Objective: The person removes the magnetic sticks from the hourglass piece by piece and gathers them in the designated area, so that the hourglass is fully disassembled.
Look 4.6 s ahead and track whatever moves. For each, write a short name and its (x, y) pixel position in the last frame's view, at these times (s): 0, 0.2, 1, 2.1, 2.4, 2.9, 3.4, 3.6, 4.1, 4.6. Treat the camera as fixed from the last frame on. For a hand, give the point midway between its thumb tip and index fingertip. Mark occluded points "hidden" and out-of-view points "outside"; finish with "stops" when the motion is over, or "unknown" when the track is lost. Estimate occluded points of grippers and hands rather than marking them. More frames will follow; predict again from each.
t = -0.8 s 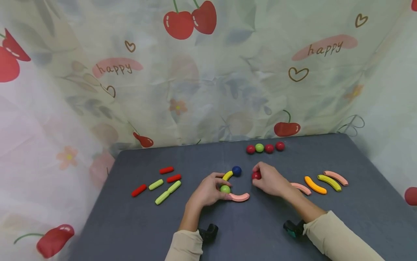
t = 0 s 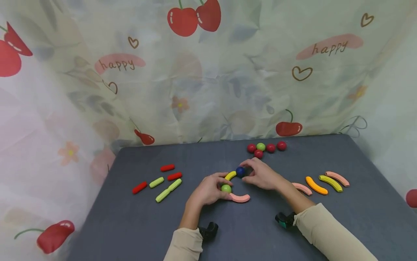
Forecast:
dark blue magnetic ball: (240, 172) (241, 172) (268, 156) stops
yellow curved magnetic stick: (229, 175) (230, 176) (232, 177) (233, 182) (249, 171) (289, 188) (295, 192) stops
pink curved magnetic stick: (240, 199) (240, 199) (240, 199) (240, 199) (240, 199) (237, 190) (237, 191) (236, 192) (240, 202) (294, 203)
green magnetic ball: (226, 189) (226, 189) (226, 189) (225, 187) (224, 187) (223, 184) (223, 184) (223, 184) (222, 183) (223, 178)
left hand: (233, 188) (233, 189) (232, 189) (230, 188) (229, 187) (227, 183) (227, 183) (226, 182) (225, 180) (228, 174)
right hand: (242, 170) (237, 172) (264, 155) (235, 180) (252, 172) (291, 189) (253, 189) (235, 189) (242, 201) (289, 203)

